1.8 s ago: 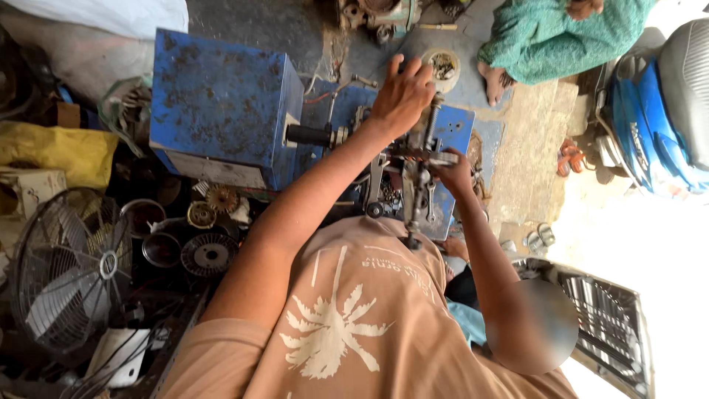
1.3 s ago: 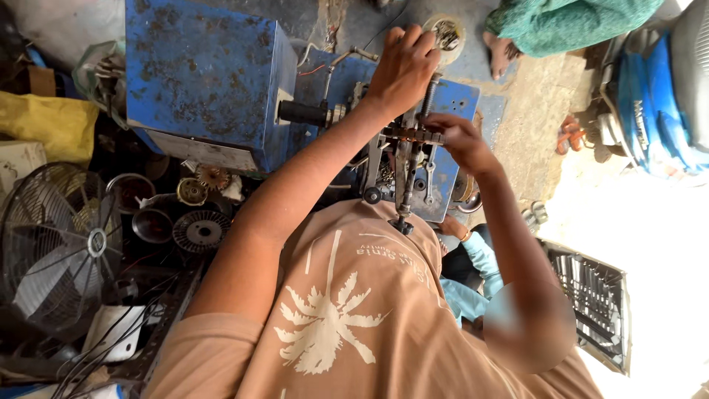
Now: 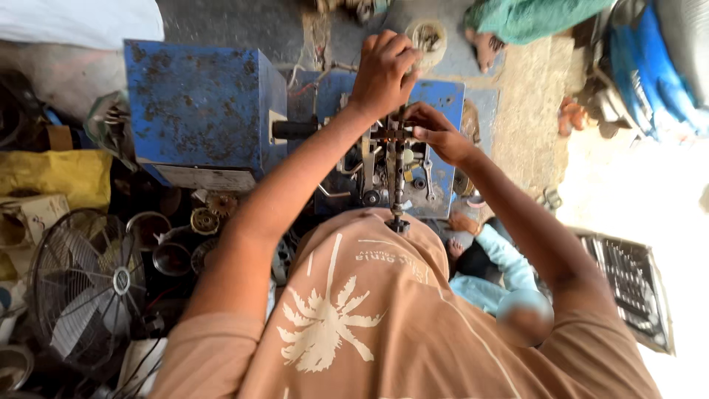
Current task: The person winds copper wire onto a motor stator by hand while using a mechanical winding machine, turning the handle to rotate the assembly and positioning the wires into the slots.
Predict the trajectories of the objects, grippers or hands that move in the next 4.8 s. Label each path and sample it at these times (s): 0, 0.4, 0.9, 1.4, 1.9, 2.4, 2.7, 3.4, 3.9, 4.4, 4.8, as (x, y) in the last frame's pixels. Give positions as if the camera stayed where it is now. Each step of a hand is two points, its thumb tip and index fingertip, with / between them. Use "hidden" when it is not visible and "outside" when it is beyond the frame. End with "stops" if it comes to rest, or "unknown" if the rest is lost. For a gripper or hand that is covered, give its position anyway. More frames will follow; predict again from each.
bent metal winding flyer arm: (338, 166) (338, 166) (338, 166) (338, 166) (338, 166) (338, 166) (338, 166) (338, 166) (295, 127) (289, 116) (288, 116)
left hand: (424, 68)/(423, 52) (32, 136)/(16, 131) (94, 147)/(110, 127) (82, 163)/(101, 139) (80, 158)/(98, 139) (86, 158)/(100, 129) (79, 166)/(73, 166) (72, 157)/(84, 151) (85, 132)/(97, 108) (91, 122)/(111, 120) (76, 109)/(97, 121)
right hand: (416, 130)/(408, 120) (436, 99)/(427, 107) (398, 127)/(392, 129) (401, 125)/(393, 124) (399, 126)/(389, 120) (395, 127)/(389, 127) (401, 128)/(391, 128) (437, 103)/(409, 113) (408, 84)/(410, 80) (397, 76)/(399, 74) (405, 77)/(405, 74)

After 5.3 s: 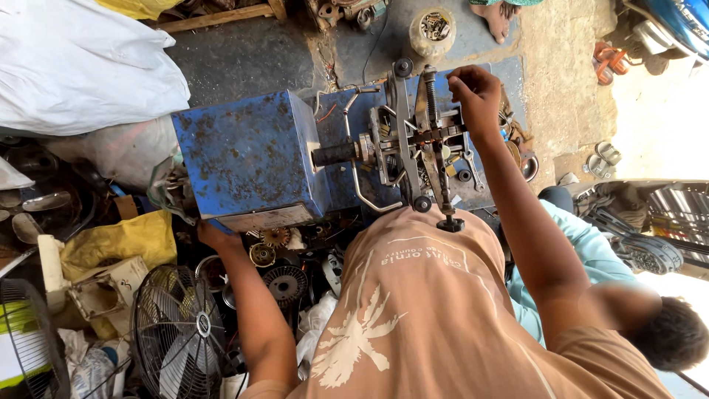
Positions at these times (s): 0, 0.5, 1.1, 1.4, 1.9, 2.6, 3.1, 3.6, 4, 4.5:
motor stator with copper windings: (436, 134) (436, 126) (430, 167) (430, 167) hidden hidden hidden hidden hidden hidden
left hand: (198, 208)/(205, 201) (244, 230)/(243, 228) (368, 241)/(363, 239) (373, 227)/(367, 229) (384, 201)/(380, 204) (379, 217)/(373, 219) (381, 220)/(375, 223) (319, 228)/(317, 229) (319, 224)/(317, 225) (246, 255)/(237, 250)
right hand: (452, 79)/(450, 79) (446, 78)/(432, 93) (455, 138)/(443, 125) (426, 151)/(439, 131) (415, 214)/(414, 197) (431, 195)/(433, 191) (437, 197)/(438, 194) (435, 196)/(436, 194) (433, 202)/(433, 196) (415, 179)/(418, 171)

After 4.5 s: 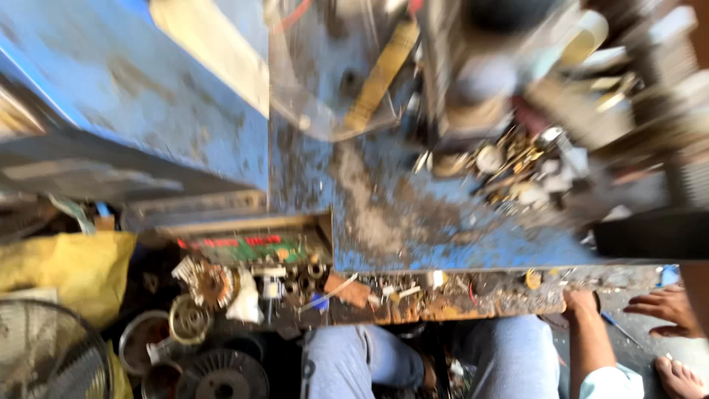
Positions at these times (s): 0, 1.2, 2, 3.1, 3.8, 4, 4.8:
motor stator with copper windings: hidden (557, 15) outside outside outside outside outside
left hand: (117, 261)/(118, 251) outside/(27, 145) outside/(30, 112) outside/(45, 127) outside/(38, 128) outside/(41, 128) outside/(49, 137)
right hand: (526, 245)/(533, 234) outside outside outside outside outside outside

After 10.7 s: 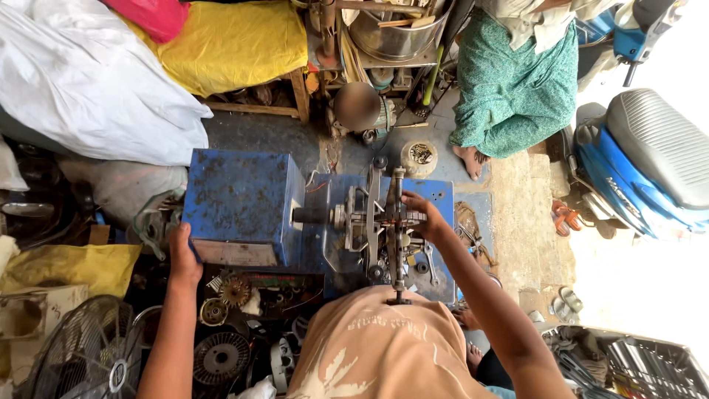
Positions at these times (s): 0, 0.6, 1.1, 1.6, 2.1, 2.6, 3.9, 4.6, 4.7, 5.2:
left hand: (185, 226)/(197, 213) (188, 230)/(199, 215) (184, 227)/(196, 212) (187, 227)/(200, 215) (188, 225)/(199, 215) (191, 222)/(198, 212) (203, 207)/(214, 205) (190, 223)/(190, 212) (181, 224)/(173, 218) (443, 227)/(440, 211)
right hand: (405, 198)/(399, 191) (404, 199)/(399, 193) (405, 197)/(400, 192) (404, 199)/(400, 193) (403, 199)/(398, 191) (403, 197)/(398, 191) (402, 199)/(400, 191) (400, 226)/(427, 215) (392, 234)/(426, 217) (404, 226)/(420, 214)

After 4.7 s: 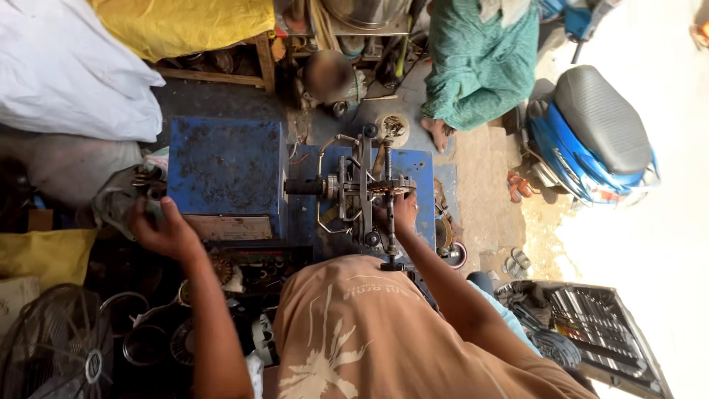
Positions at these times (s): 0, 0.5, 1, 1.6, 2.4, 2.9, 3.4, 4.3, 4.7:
motor stator with copper windings: (391, 186) (392, 189) (396, 187) (396, 189) (393, 187) (392, 194) (407, 174) (410, 168) (405, 171)
left hand: (157, 199)/(144, 193) (439, 187)/(433, 172) (423, 191)/(417, 179) (421, 197)/(420, 179) (420, 187)/(422, 171) (415, 186)/(421, 175) (385, 184)/(382, 186) (406, 179)/(403, 182) (398, 193)/(402, 184)
right hand: (376, 198)/(408, 180) (388, 189)/(402, 177) (394, 185)/(412, 174) (393, 189)/(404, 177) (393, 187)/(400, 180) (394, 194)/(402, 180) (408, 181)/(410, 165) (413, 179)/(423, 162) (413, 177)/(412, 164)

